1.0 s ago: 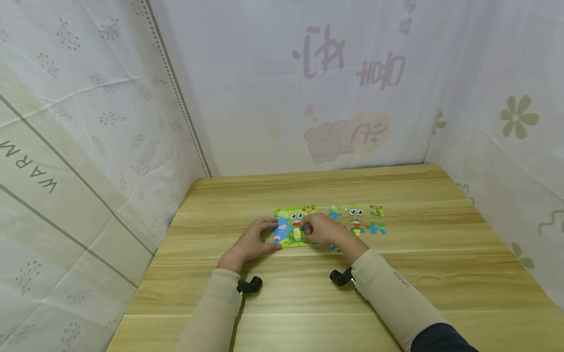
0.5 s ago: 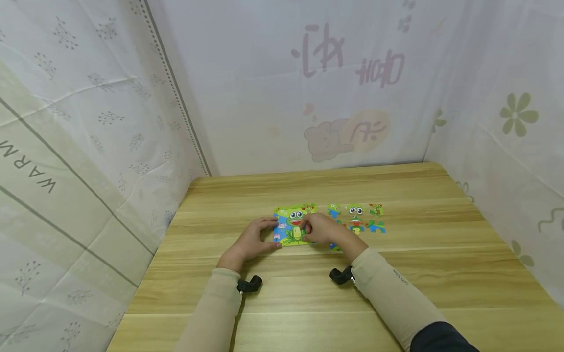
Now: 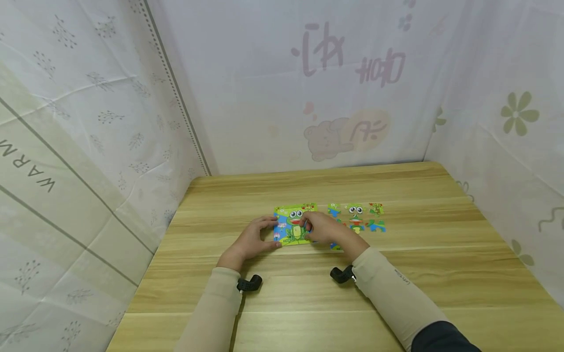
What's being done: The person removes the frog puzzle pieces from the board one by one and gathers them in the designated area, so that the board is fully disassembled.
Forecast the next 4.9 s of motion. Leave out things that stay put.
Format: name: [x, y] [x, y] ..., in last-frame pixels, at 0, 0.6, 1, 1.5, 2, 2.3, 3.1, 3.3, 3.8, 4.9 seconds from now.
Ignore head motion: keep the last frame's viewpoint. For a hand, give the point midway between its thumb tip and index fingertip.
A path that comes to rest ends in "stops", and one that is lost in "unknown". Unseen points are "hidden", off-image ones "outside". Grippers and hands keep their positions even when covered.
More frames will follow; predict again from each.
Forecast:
frog belly puzzle piece: [297, 232] [298, 232] [299, 232] [304, 231] [316, 229] [326, 230] [351, 235] [354, 236] [360, 240] [359, 242]
right hand: [296, 234] [297, 233] [297, 233] [303, 232] [316, 229] [327, 231] [354, 237] [357, 239] [363, 243] [361, 243]

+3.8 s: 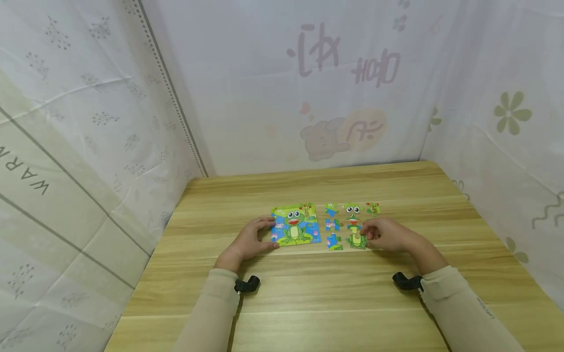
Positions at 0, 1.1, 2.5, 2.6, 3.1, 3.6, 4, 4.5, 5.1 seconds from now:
right hand: [360, 242] [358, 242] [307, 231] [306, 232] [305, 235] [306, 236] [305, 235] [305, 230] [316, 228]

